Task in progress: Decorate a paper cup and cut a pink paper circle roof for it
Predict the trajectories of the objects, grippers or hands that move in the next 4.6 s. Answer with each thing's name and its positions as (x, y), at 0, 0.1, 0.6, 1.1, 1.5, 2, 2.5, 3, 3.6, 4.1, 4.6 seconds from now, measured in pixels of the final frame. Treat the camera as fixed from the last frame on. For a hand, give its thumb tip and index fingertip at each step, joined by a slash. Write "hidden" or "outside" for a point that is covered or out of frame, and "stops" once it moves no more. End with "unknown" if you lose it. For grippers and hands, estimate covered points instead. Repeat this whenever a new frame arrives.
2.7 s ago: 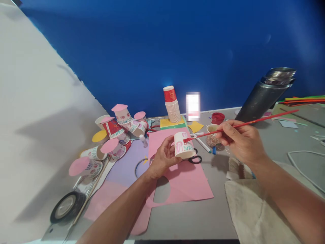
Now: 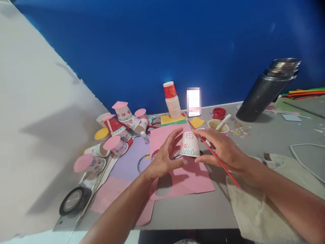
long red paintbrush: (212, 151) (213, 153) (246, 123) (243, 126) (244, 125) stops
left hand: (190, 164)/(185, 131) (190, 164)/(186, 132) (183, 156)/(181, 133) (184, 159)/(181, 136) (184, 159)/(182, 136) (185, 159)/(181, 136) (187, 159)/(182, 136) (186, 160)/(182, 136) stops
right hand: (193, 159)/(190, 133) (194, 160)/(189, 134) (232, 120)/(223, 127) (223, 127)/(218, 133) (222, 125)/(216, 133) (222, 126)/(216, 134) (222, 125)/(216, 132) (222, 124)/(216, 132) (222, 127)/(216, 134) (222, 128)/(216, 136) (225, 127)/(218, 133)

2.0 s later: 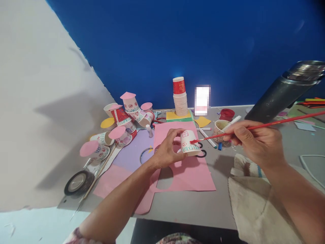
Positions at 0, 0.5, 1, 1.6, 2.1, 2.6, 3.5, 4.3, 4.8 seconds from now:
right hand: (233, 126)/(226, 133) (233, 124)/(226, 132) (234, 124)/(226, 132) (233, 126)/(225, 133) (233, 128)/(225, 135) (236, 126)/(228, 132) (235, 124)/(227, 131) (238, 123)/(230, 132) (239, 123)/(230, 131)

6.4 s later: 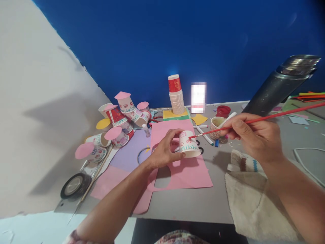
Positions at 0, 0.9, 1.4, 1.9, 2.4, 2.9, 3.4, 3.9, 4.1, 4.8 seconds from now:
long red paintbrush: (256, 120) (258, 119) (261, 118) (261, 119) (262, 118) (262, 119) (263, 117) stops
right hand: (232, 119)/(224, 128) (240, 116)/(230, 124) (241, 116)/(231, 125) (240, 118)/(230, 126) (237, 118)/(228, 127) (238, 118)/(228, 128) (239, 116)/(229, 126) (239, 115)/(229, 125) stops

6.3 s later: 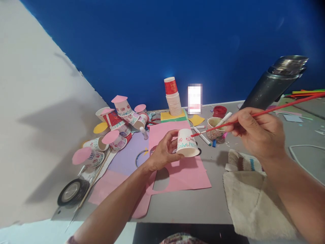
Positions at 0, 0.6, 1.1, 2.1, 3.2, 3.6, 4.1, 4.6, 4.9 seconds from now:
decorated white paper cup: (187, 143) (188, 144) (188, 144) (188, 144) (190, 144) (188, 142) (180, 141) (178, 143) (179, 143)
long red paintbrush: (257, 114) (256, 116) (256, 116) (258, 114) (218, 152) (227, 149) (249, 122) (225, 133) (226, 134)
left hand: (187, 158)/(182, 134) (187, 159)/(183, 135) (187, 160)/(184, 135) (187, 160)/(184, 135) (190, 161)/(184, 129) (188, 157)/(182, 132) (182, 154)/(174, 132) (178, 157)/(175, 136) (178, 157)/(176, 136)
right hand: (237, 112)/(228, 123) (233, 116)/(225, 126) (232, 116)/(224, 127) (234, 115)/(225, 126) (197, 154)/(193, 131) (205, 139)/(198, 126) (220, 124)/(216, 126) (213, 136)/(208, 138) (211, 136)/(207, 139)

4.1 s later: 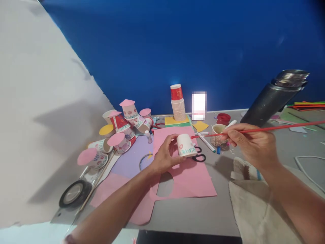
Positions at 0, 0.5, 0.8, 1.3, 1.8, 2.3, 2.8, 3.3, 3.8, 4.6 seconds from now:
long red paintbrush: (257, 130) (234, 140) (235, 141) (236, 138) (238, 138) (240, 137) (240, 137) (240, 137) (242, 135) (243, 135)
right hand: (228, 131)/(223, 132) (221, 142)/(216, 144) (219, 143)/(214, 145) (220, 139)/(217, 144) (221, 140)/(218, 142) (222, 140)/(218, 143) (219, 140)/(216, 143) (216, 140)/(213, 145) (220, 139)/(217, 141) (221, 138)/(219, 141)

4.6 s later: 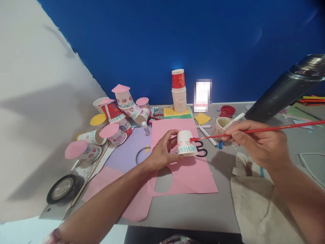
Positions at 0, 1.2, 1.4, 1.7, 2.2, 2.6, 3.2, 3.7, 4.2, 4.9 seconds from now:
decorated white paper cup: (186, 143) (187, 144) (187, 144) (188, 145) (187, 144) (187, 144) (188, 145) (189, 143) (194, 148) (190, 146)
long red paintbrush: (257, 131) (259, 132) (260, 131) (260, 132) (262, 131) (263, 130) (262, 134) (273, 136) (219, 160) (259, 136)
left hand: (188, 157)/(182, 135) (189, 159)/(183, 135) (189, 159)/(183, 135) (188, 160)/(183, 136) (188, 159)/(183, 135) (188, 158)/(182, 135) (189, 160)/(183, 136) (189, 159)/(184, 133) (195, 171)/(193, 134) (190, 164)/(186, 136)
right hand: (230, 133)/(226, 136) (227, 134)/(223, 139) (230, 132)/(225, 137) (228, 134)/(224, 139) (228, 133)/(226, 137) (230, 133)/(227, 137) (228, 137)/(225, 141) (233, 130)/(224, 127) (200, 163)/(194, 134) (246, 133)/(231, 136)

